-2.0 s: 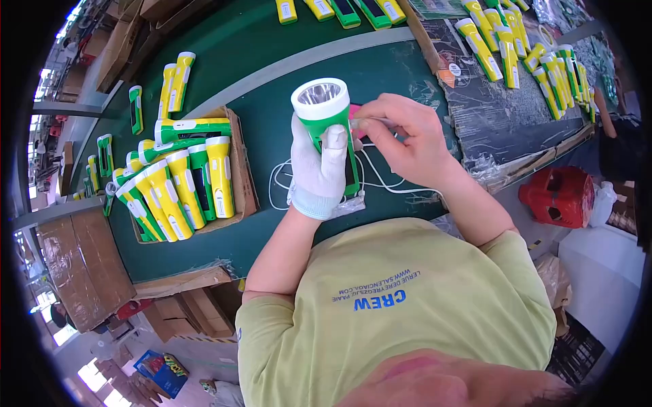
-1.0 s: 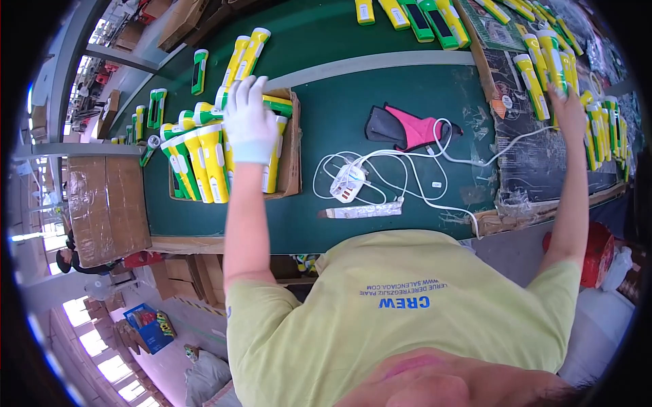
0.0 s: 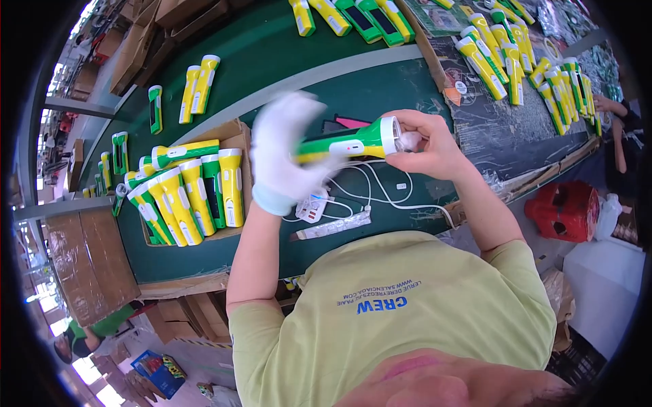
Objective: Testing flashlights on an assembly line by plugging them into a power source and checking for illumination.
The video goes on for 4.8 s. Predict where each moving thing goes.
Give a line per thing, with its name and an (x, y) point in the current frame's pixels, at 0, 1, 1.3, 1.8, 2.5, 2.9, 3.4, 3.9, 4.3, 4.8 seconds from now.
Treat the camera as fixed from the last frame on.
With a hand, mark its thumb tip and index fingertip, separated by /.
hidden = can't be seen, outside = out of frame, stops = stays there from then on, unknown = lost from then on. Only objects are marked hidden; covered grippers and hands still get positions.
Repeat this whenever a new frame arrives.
green and yellow flashlight: (346, 143) (339, 143) (321, 134) (360, 146) (350, 160) (342, 163) (324, 178) (372, 197) (359, 147) (489, 37)
white charging cable: (410, 140) (359, 181) (363, 201) (388, 152) (376, 143) (370, 148) (441, 126) (365, 149) (384, 190) (511, 65)
left hand: (337, 147)/(321, 105) (343, 132)/(342, 120) (316, 111)/(328, 107) (341, 123)/(367, 118) (337, 140)/(356, 130) (344, 149)/(348, 135) (328, 168)/(350, 153) (405, 200)/(398, 191) (356, 138)/(365, 125) (390, 134)/(376, 109)
right hand: (387, 160)/(382, 123) (365, 182)/(357, 180) (366, 216)/(356, 215) (399, 147)/(389, 147) (387, 142)/(380, 136) (381, 146)/(375, 141) (428, 140)/(437, 132) (362, 160)/(372, 147) (379, 184)/(387, 146) (495, 69)/(504, 58)

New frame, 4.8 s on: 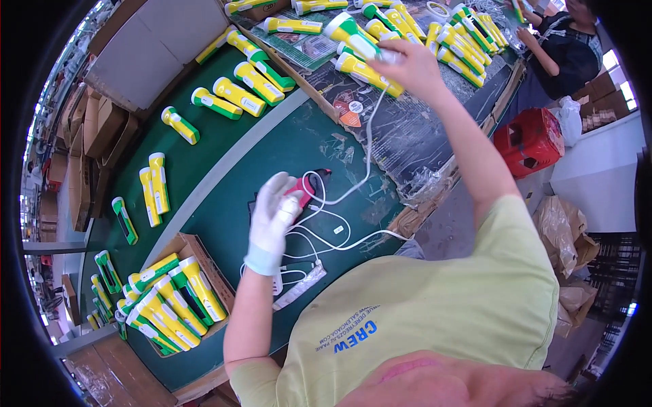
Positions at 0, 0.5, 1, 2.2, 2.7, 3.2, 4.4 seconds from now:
green and yellow flashlight: (359, 41) (371, 35) hidden hidden hidden hidden hidden
green and yellow flashlight: (159, 183) (159, 175) (163, 156) (259, 208) (270, 205) (269, 203) (255, 202)
green and yellow flashlight: (367, 74) (362, 63) hidden (389, 143) stops
white charging cable: (387, 57) (381, 82) (394, 84) (291, 168) (276, 213) (283, 222) (310, 242)
left hand: (290, 198)/(280, 173) (177, 181)/(162, 168) (176, 164)/(169, 169) (241, 197)/(261, 193) (253, 195)/(268, 186) (253, 190)/(265, 184) (236, 185)/(250, 178)
right hand: (372, 72)/(379, 53) (375, 77)/(379, 63) (384, 66)/(385, 51) (295, 167)/(285, 161) (282, 219)/(273, 217) (287, 227)/(282, 227) (311, 255)/(308, 253)

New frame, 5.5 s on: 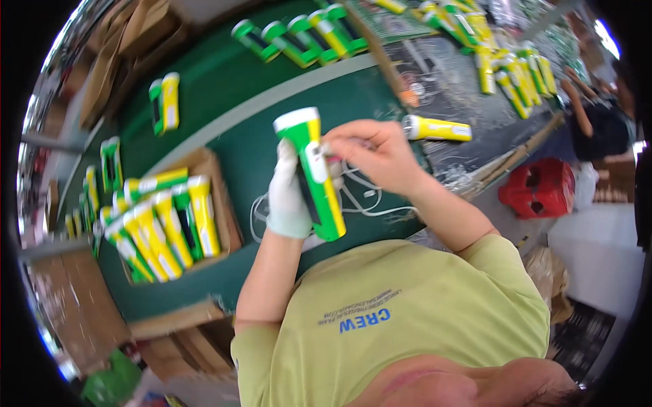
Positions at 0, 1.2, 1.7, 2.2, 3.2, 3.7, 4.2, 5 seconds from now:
green and yellow flashlight: (314, 173) (357, 206) (385, 73) hidden hidden hidden hidden hidden
green and yellow flashlight: (438, 129) (438, 129) (438, 129) (422, 127) (440, 61) (459, 70) stops
green and yellow flashlight: (170, 101) (170, 101) (170, 101) (170, 101) (170, 101) (186, 86) (202, 86) (312, 130)
white charging cable: (334, 148) (357, 200) (411, 147) (436, 121) (457, 83) (409, 55) (413, 62) (376, 119)
left hand: (277, 140)/(318, 138) (379, 223)/(377, 190) (302, 186)/(318, 121) (356, 340)/(479, 266) (373, 314)/(401, 268) (203, 85)/(187, 88) (208, 99)/(185, 92) (256, 153)/(265, 122)
right hand: (335, 148)/(325, 144) (352, 208)/(363, 175) (379, 140)/(382, 101) (437, 135)/(437, 117) (445, 60)/(445, 63) (413, 62)/(416, 54) (413, 65)/(417, 59) (340, 124)/(337, 104)

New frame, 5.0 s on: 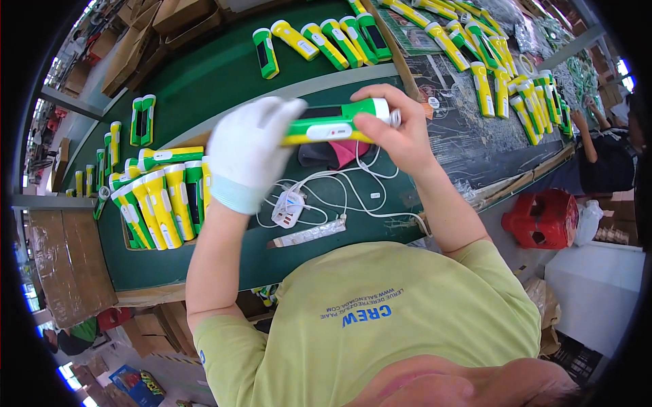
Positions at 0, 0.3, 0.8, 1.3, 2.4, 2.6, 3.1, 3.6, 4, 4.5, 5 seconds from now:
green and yellow flashlight: (331, 122) (337, 133) (299, 149) (310, 137) (318, 174) (309, 166) (310, 151) (453, 53) hidden hidden hidden
green and yellow flashlight: (212, 192) (212, 192) (212, 192) (212, 192) (212, 192) (212, 192) (212, 192) (215, 174) (205, 184) (260, 159) (362, 120)
white charging cable: (393, 118) (393, 116) (367, 139) (338, 185) (342, 153) (342, 163) (398, 137) (460, 90) (426, 88) (399, 138) (416, 100)
left hand: (276, 133)/(289, 105) (316, 155)/(305, 120) (288, 128)/(308, 130) (312, 118)/(319, 119) (293, 141)/(336, 147) (327, 168)/(311, 141) (327, 159)/(326, 137) (236, 163)/(218, 145) (219, 189)/(200, 181) (263, 171)/(246, 147) (229, 147)/(227, 139)
right hand: (359, 117)/(359, 98) (359, 125)/(360, 110) (371, 144)/(361, 139) (338, 192)/(332, 190) (351, 152)/(346, 150) (350, 160)/(343, 157) (377, 155)/(386, 132) (447, 84)/(461, 77) (424, 91)/(428, 82) (372, 141)/(370, 122) (409, 101)/(396, 85)

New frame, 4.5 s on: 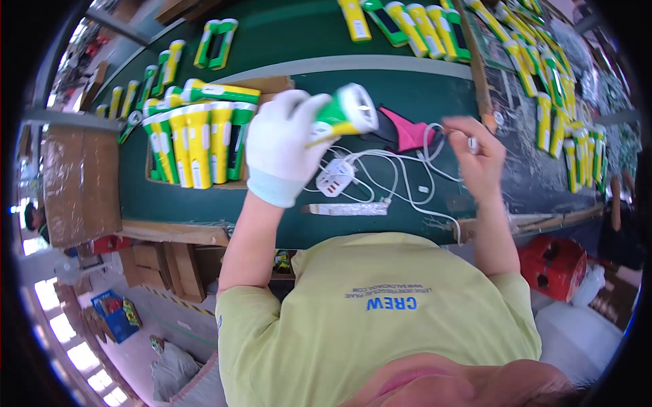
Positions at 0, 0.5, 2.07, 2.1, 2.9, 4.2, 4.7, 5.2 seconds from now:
green and yellow flashlight: (326, 120) (447, 115) (399, 118) (403, 121) (391, 154) (396, 126) (395, 146) (543, 70)
white charging cable: (472, 144) (498, 114) (393, 160) (397, 153) (420, 143) (409, 173) (418, 183) (542, 107)
left hand: (327, 133)/(318, 103) (296, 98)/(294, 89) (380, 87)/(404, 97) (378, 92)/(405, 103) (389, 122)/(410, 127) (382, 113)/(394, 108) (374, 103)/(408, 106) (355, 49)/(368, 57)
right hand: (446, 138)/(448, 119) (491, 113)/(483, 93) (398, 177)/(391, 166) (406, 163)/(397, 155) (424, 145)/(420, 139) (399, 173)/(412, 142) (389, 189)/(386, 179) (528, 89)/(538, 100)

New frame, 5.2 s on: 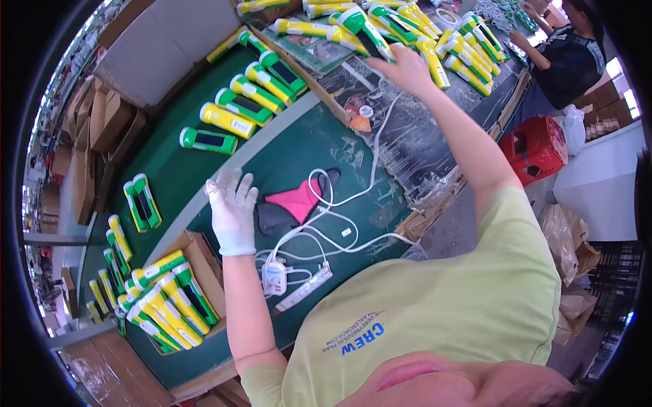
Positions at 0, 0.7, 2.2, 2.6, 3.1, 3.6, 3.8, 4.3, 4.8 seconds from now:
green and yellow flashlight: (209, 140) (219, 123) (263, 217) (271, 212) (264, 209) (274, 230) (283, 236) (279, 252) (263, 231)
white charging cable: (395, 66) (394, 122) (283, 229) (296, 237) (324, 268) (293, 214) (283, 212) (296, 225) (313, 240)
left hand: (208, 180)/(228, 167) (231, 143)/(219, 134) (244, 204)/(259, 197) (270, 205)/(268, 191) (251, 190)/(264, 185) (244, 209)/(277, 192) (241, 215)/(286, 200) (242, 244)/(283, 213) (231, 225)/(256, 199)
right hand: (369, 65)/(389, 62) (379, 121)/(391, 125) (289, 230)/(279, 228) (300, 233)/(296, 233) (328, 272)/(318, 275) (296, 212)/(289, 211) (286, 210)/(280, 209) (298, 224)/(291, 221) (311, 264)/(307, 238)

